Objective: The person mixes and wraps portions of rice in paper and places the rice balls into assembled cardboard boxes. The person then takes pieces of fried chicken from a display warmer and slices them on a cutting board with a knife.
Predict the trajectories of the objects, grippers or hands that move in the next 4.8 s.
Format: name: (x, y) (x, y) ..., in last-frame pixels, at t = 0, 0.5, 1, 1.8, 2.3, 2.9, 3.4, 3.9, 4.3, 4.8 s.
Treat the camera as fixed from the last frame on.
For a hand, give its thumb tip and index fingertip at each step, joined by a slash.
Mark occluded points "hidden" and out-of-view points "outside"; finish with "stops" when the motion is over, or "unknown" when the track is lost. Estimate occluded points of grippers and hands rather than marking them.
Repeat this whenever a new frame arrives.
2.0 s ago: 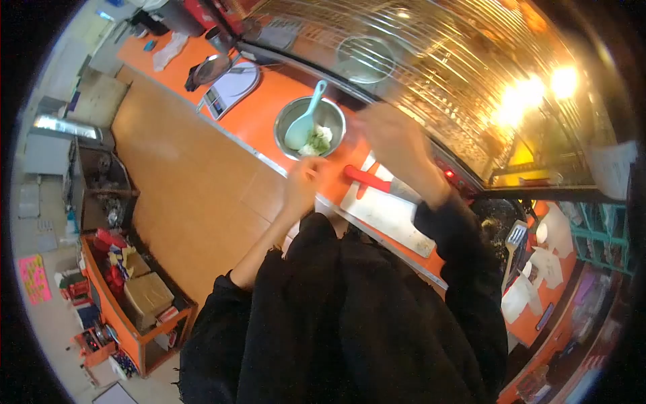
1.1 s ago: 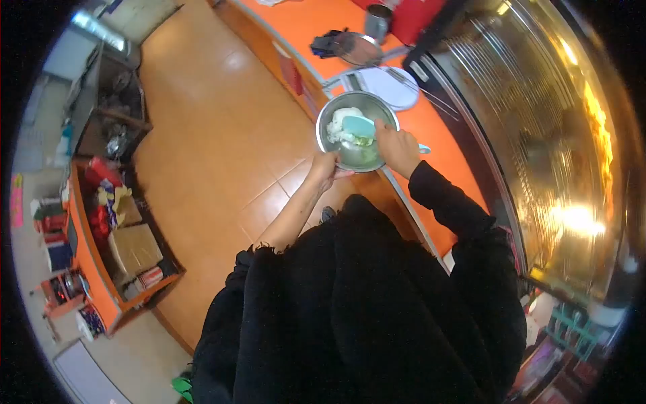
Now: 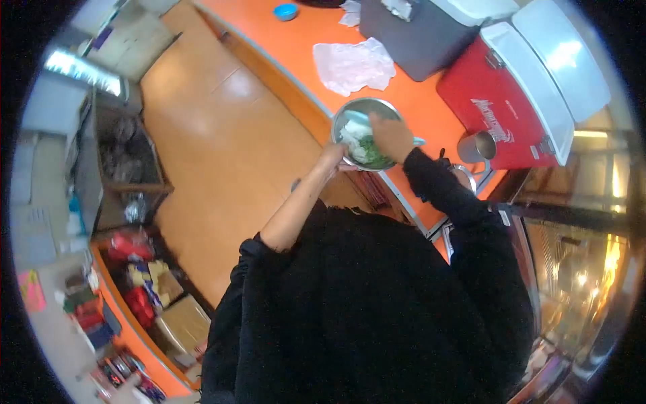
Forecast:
steel mixing bowl: (368, 133) (378, 113) (385, 115) (395, 113) (393, 112) (395, 115) stops
teal rice paddle: (367, 121) (381, 113) (380, 115) (386, 119) (408, 116) (397, 106) (386, 112) (393, 118) (393, 111) (404, 107)
portion of rice with green herbs: (362, 142) (362, 100) (380, 99) (384, 94) (387, 103) (383, 100) (377, 106) (392, 104) (400, 98) (387, 101)
left hand: (347, 151)/(350, 145) (355, 101)/(361, 84) (364, 99)/(372, 87) (373, 95)/(381, 81) (375, 95)/(383, 81) (376, 96)/(384, 86) stops
right hand: (376, 129)/(377, 122) (390, 123)/(391, 118) (386, 126)/(390, 123) (393, 127)/(395, 120) (413, 118)/(417, 117) (400, 110)/(402, 111) (395, 122)/(391, 116) (401, 126)/(403, 123) (397, 121)/(405, 120) (407, 120)/(412, 117)

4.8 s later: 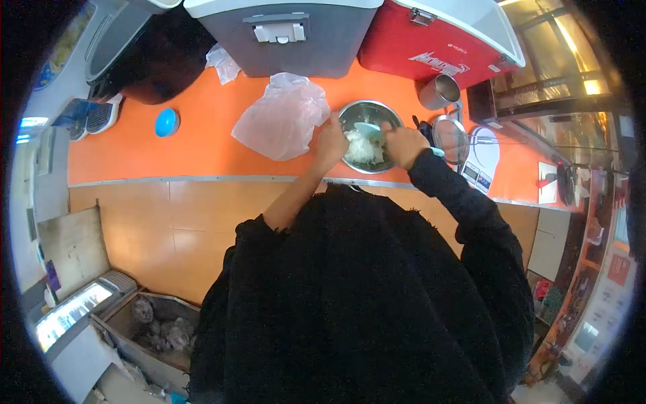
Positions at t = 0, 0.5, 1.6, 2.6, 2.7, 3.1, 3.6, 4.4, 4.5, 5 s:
steel mixing bowl: (369, 136) (371, 137) (369, 136) (372, 134) (373, 134) (372, 131) (370, 128) stops
teal rice paddle: (373, 131) (361, 135) (379, 136) (389, 148) (387, 141) (384, 127) (364, 133) (371, 113) (364, 126) (381, 130)
portion of rice with green herbs: (363, 147) (356, 138) (362, 146) (363, 137) (360, 136) (364, 137) (359, 129) (363, 134) (356, 127) (365, 130)
left hand: (340, 135)/(336, 116) (341, 135)/(336, 119) (339, 135)/(335, 119) (348, 134)/(344, 116) (346, 133)/(345, 119) (345, 138)/(342, 120) (346, 136)/(339, 114) (345, 133)/(337, 112) (347, 133)/(341, 111) (166, 124)/(155, 130)
right hand: (387, 142)/(385, 133) (371, 138)/(373, 134) (384, 143)/(384, 134) (400, 147)/(398, 145) (396, 142)/(399, 144) (390, 137)/(393, 133) (375, 130)/(376, 125) (382, 117)/(383, 111) (372, 126)/(375, 120) (387, 134)/(391, 125)

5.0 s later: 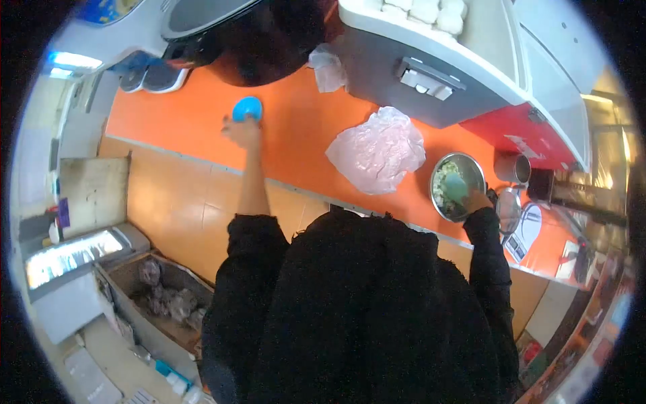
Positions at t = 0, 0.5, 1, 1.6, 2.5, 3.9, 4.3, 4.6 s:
teal rice paddle: (459, 190) (468, 182) (454, 196) (461, 198) (478, 196) (492, 190) (498, 186) (498, 184)
small blue cup: (247, 110) (424, 151) (459, 153) (465, 152) (474, 186) (470, 166) stops
portion of rice with green herbs: (446, 186) (446, 186) (442, 187) (443, 187) (464, 185) (458, 164) stops
left hand: (251, 115)/(234, 117) (410, 149)/(404, 131) (452, 147)/(444, 135) (460, 147)/(447, 132) (472, 169)/(458, 164) (465, 152)/(452, 142) stops
right hand: (464, 196)/(468, 188) (479, 188)/(480, 193) (453, 201)/(458, 201) (461, 197)/(461, 204) (474, 226)/(480, 218) (491, 206)/(491, 207) (489, 207)/(495, 205) (497, 202)/(498, 201)

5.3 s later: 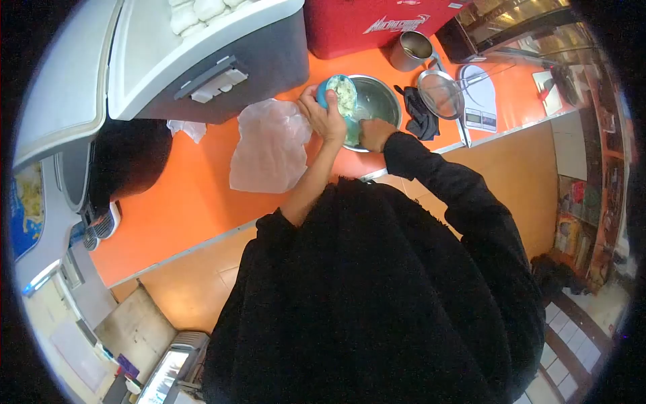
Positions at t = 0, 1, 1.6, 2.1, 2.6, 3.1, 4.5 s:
teal rice paddle: (353, 131) (366, 114) (366, 115) (382, 101) (369, 112) (375, 105) (372, 104)
small blue cup: (337, 96) (353, 106) (358, 107) (345, 104) (334, 94) (337, 96) (354, 101)
portion of rice with green herbs: (343, 96) (363, 98) (353, 101) (345, 104) (335, 93) (341, 96) (358, 106)
left hand: (333, 91)/(316, 89) (353, 95)/(333, 98) (341, 91)/(340, 92) (326, 85)/(326, 86) (314, 86)/(313, 82) (327, 87)/(316, 85) (349, 89)/(337, 89)
right hand: (365, 134)/(366, 130) (370, 144)/(375, 136) (383, 122)/(386, 139) (401, 101)/(410, 112) (374, 115)/(376, 117) (381, 103)/(384, 106) (377, 143)/(385, 121)

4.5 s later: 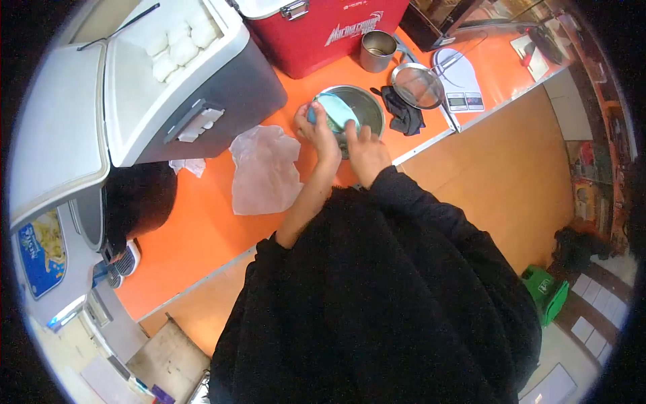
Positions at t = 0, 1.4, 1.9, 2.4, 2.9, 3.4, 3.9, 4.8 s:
teal rice paddle: (340, 112) (337, 109) (332, 106) (330, 128) (349, 112) (343, 124) (340, 175) (348, 155)
small blue cup: (325, 113) (325, 119) (316, 119) (308, 111) (302, 106) (304, 107) (320, 118) (297, 123)
portion of rice with green herbs: (329, 117) (326, 123) (313, 123) (306, 110) (299, 105) (300, 106) (315, 117) (294, 121)
left hand: (314, 103)/(309, 105) (301, 101)/(319, 99) (291, 99)/(311, 98) (279, 102)/(298, 97) (274, 98)/(292, 92) (273, 101)/(293, 93) (292, 106)/(312, 103) (271, 116)/(289, 107)
right hand: (353, 148)/(356, 125) (354, 105)/(366, 112) (342, 96)/(358, 94) (346, 124)/(345, 121) (349, 121)/(348, 118) (347, 120)/(349, 120) (343, 179)/(347, 177) (355, 147)/(353, 142)

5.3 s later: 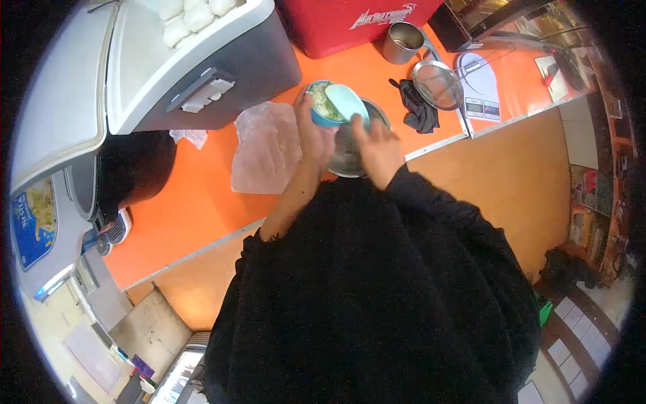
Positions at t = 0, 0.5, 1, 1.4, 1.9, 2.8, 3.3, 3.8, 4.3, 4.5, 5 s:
teal rice paddle: (349, 105) (365, 127) (337, 147) stops
small blue cup: (327, 104) (298, 119) (280, 164) (254, 150) (260, 141) (320, 142) stops
white wrapping paper sheet: (266, 147) (266, 147) (266, 147) (266, 147) (266, 147) (267, 142) (253, 147) (259, 158) (266, 155) stops
portion of rice with green herbs: (324, 102) (297, 118) (276, 164) (260, 161) (242, 159) (242, 159) (242, 159) hidden hidden hidden hidden
left hand: (303, 98)/(318, 89) (268, 119)/(288, 104) (245, 169)/(260, 154) (241, 180)/(223, 172) (245, 196)/(232, 177) (233, 157)/(233, 158) (275, 182)/(268, 163) (244, 156)/(245, 142) (247, 172)/(245, 168) (247, 147)/(243, 141) (260, 159)/(257, 158)
right hand: (371, 136)/(360, 113) (382, 135)/(380, 126) (293, 136)/(266, 157) (255, 158)/(255, 133) (261, 154)/(266, 123) (303, 146)/(307, 142) (272, 134)/(275, 122) (284, 167)/(276, 160) (296, 162)/(288, 154) (291, 144)/(289, 132) (288, 167)/(287, 159)

